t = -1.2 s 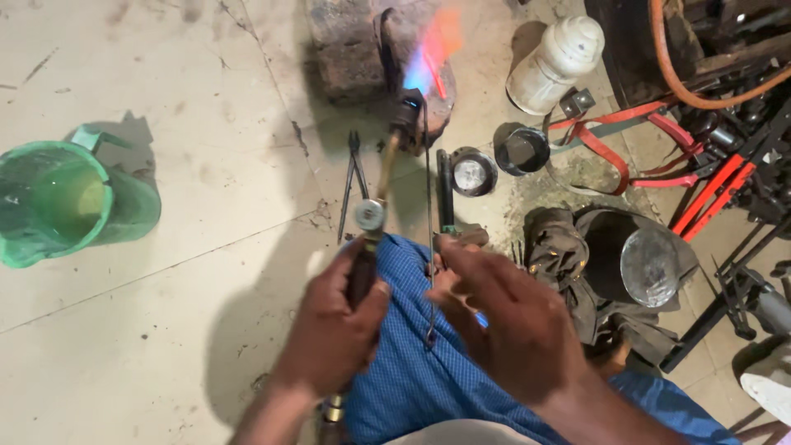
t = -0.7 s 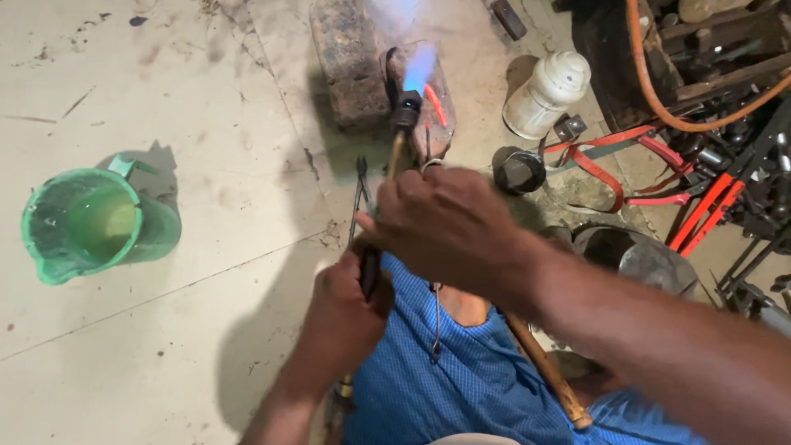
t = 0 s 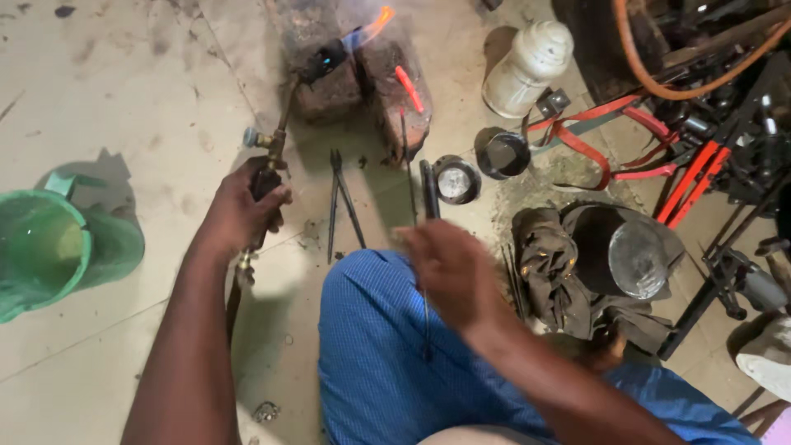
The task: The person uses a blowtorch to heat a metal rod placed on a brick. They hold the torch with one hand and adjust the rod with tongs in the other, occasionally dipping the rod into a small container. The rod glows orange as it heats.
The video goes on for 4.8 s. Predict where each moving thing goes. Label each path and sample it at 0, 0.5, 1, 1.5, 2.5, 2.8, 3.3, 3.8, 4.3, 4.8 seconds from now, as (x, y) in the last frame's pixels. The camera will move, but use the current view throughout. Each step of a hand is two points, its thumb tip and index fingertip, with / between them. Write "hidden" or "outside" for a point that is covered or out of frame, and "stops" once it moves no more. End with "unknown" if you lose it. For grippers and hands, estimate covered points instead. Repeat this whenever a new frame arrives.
small steel tweezers: (510, 274) (510, 274) (507, 241) (503, 209) (487, 220) (485, 221) (483, 222) (476, 220) (473, 125) (449, 116)
left hand: (284, 189)/(278, 172) (275, 189)/(232, 145) (366, 257)/(350, 231) (392, 249)/(377, 251) stops
right hand: (414, 240)/(413, 257) (515, 301)/(533, 295) (526, 269)/(540, 261) (504, 231)/(502, 225) (492, 252)/(499, 238) (489, 253)/(497, 239) (488, 253)/(495, 240) (487, 248)/(490, 240) (493, 146)/(498, 130) (466, 132)/(474, 121)

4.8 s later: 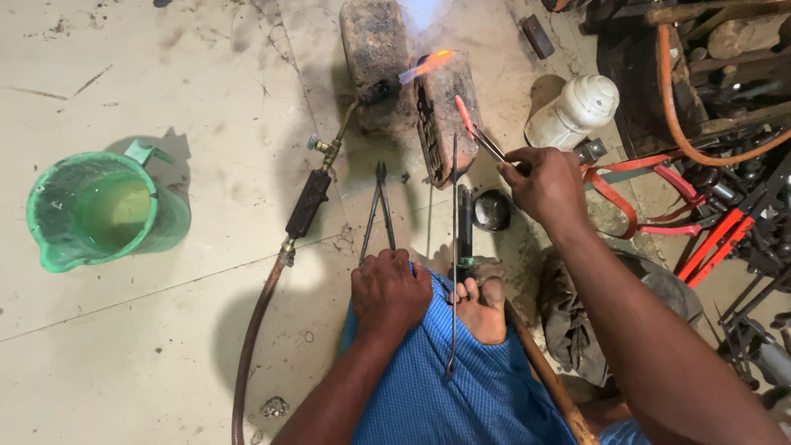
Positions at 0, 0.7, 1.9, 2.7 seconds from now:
right hand: (502, 166)/(510, 156) (514, 177)/(505, 167) (502, 171)/(506, 162) (502, 177)/(504, 162)

